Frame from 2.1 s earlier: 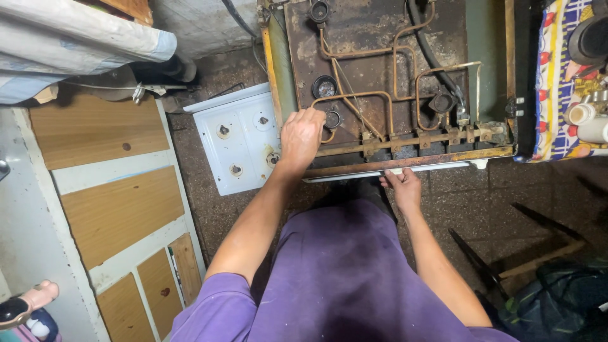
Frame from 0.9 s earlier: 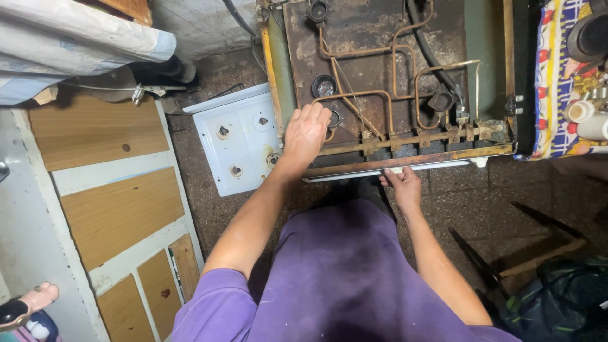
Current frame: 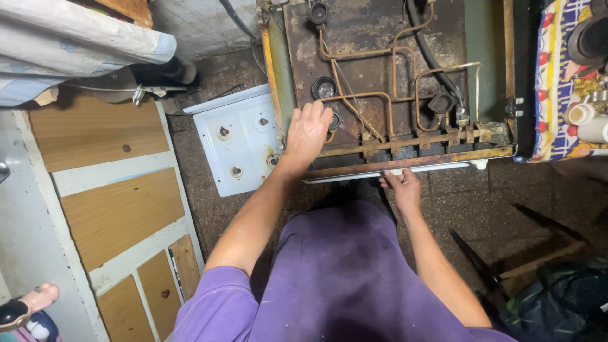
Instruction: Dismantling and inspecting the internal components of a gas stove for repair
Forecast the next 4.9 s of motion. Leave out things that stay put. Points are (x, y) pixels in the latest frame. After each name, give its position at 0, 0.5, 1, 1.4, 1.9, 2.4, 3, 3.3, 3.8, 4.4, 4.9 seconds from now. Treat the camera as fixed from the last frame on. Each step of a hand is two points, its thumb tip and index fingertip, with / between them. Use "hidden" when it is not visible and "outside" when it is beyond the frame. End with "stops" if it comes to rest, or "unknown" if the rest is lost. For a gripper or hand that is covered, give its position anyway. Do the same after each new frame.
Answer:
thin metal cleaning wire: hidden hidden hidden hidden hidden hidden hidden hidden (338, 121) (370, 119) (370, 123)
left hand: (333, 119)/(325, 120) (335, 119)/(324, 124) (297, 126)/(297, 129) (295, 138)/(297, 142) (298, 141)/(299, 139) (304, 128)/(302, 128) (309, 124)/(311, 121) (318, 141)/(321, 138) (329, 126)/(323, 114) (339, 115)/(329, 98) (359, 114)/(354, 94)
right hand: (388, 173)/(392, 170) (388, 173)/(392, 170) (388, 173)/(392, 172) (374, 193)/(376, 185) (336, 129)/(337, 105) (337, 137)/(338, 114) (339, 133)/(340, 113) (328, 150)/(325, 138) (347, 121)/(342, 118) (380, 121)/(379, 117) (381, 125)/(381, 122)

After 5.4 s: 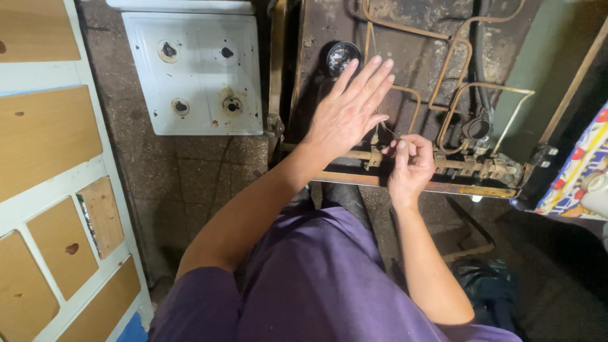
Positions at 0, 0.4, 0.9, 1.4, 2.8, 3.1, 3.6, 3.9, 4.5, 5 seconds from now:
thin metal cleaning wire: (389, 131) (386, 133) (356, 124) (355, 121) (353, 119) (353, 118) (365, 125) (371, 129) (357, 119) (358, 115)
left hand: (389, 119)/(393, 74) (361, 133)/(342, 88) (348, 131)/(338, 102) stops
right hand: (404, 141)/(404, 140) (399, 140)/(405, 137) (363, 130)/(364, 128) (360, 127)/(363, 126) (361, 128)/(363, 122) (359, 128)/(363, 122) (358, 124)/(366, 122) (382, 135)/(384, 130) (365, 129)/(366, 123) (366, 125)/(371, 118)

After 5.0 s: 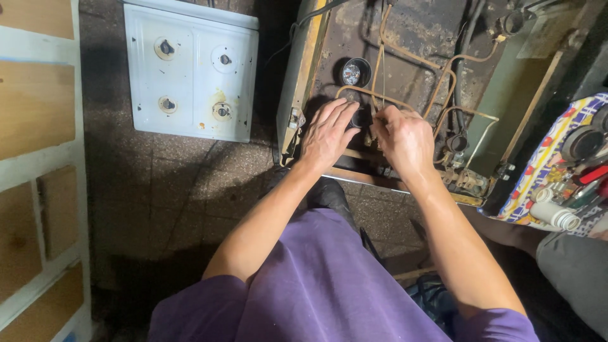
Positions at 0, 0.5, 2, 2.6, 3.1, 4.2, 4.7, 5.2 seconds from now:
left hand: (358, 130)/(358, 103) (359, 130)/(358, 104) (360, 129)/(359, 104) (357, 129)/(361, 104) (362, 128)/(364, 107) (380, 201)/(381, 195) (390, 188)/(389, 183) (391, 191)/(381, 184)
right hand: (377, 124)/(382, 118) (375, 126)/(379, 120) (380, 126)/(383, 121) (369, 124)/(375, 123) (369, 121)/(372, 121) (368, 117)/(365, 115) (376, 117)/(374, 121) (395, 128)/(405, 125)

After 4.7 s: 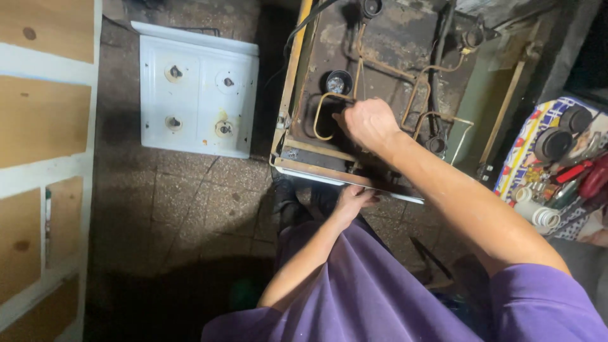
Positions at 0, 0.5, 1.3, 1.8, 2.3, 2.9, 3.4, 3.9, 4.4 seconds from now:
white stove control knob: hidden (372, 194) (376, 194) (370, 192) (374, 188) (386, 207) (395, 201) stops
thin metal cleaning wire: hidden (355, 119) (446, 226) (461, 237) (469, 244) (465, 257) (494, 269) (497, 265) (488, 255)
left hand: (375, 192)/(374, 188) (376, 194)/(367, 188) (375, 191)/(368, 184) (374, 191)/(367, 184) (375, 188)/(369, 184) (391, 209)/(385, 201) (401, 200)/(388, 195) (397, 196)/(386, 191) (397, 196)/(389, 191)
right hand: (353, 119)/(352, 123) (369, 126)/(378, 123) (455, 233)/(454, 230) (469, 243)/(469, 238) (478, 253)/(477, 250) (475, 263)/(474, 260) (508, 275)/(507, 272) (512, 270)/(508, 266) (505, 260)/(501, 256)

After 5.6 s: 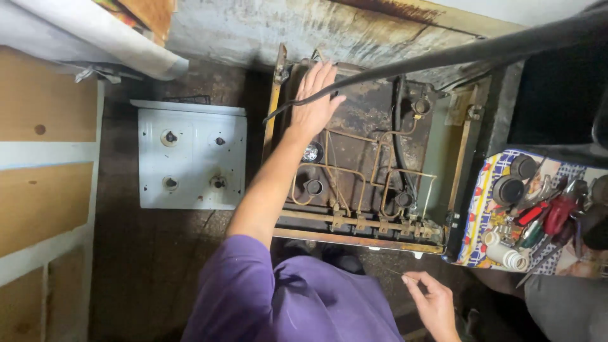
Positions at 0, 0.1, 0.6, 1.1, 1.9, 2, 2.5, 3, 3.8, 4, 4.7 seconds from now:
thin metal cleaning wire: (394, 273) (395, 273) (394, 268) (387, 260) (378, 252) (373, 220) (338, 87) (336, 83) hidden hidden hidden
left hand: (344, 100)/(335, 70) (349, 89)/(347, 63) (347, 76)/(347, 73) (334, 68)/(329, 81) (324, 60)/(327, 63) (324, 75)/(325, 78) (323, 92)/(322, 85) stops
right hand: (405, 281)/(404, 281) (406, 282)/(405, 282) (406, 278)/(405, 279) (398, 266)/(396, 269) (388, 255)/(386, 252) (386, 230)/(383, 221) (346, 90)/(344, 88) (344, 86)/(341, 85) (337, 90)/(340, 90) (329, 84)/(341, 89) (331, 84)/(333, 85)

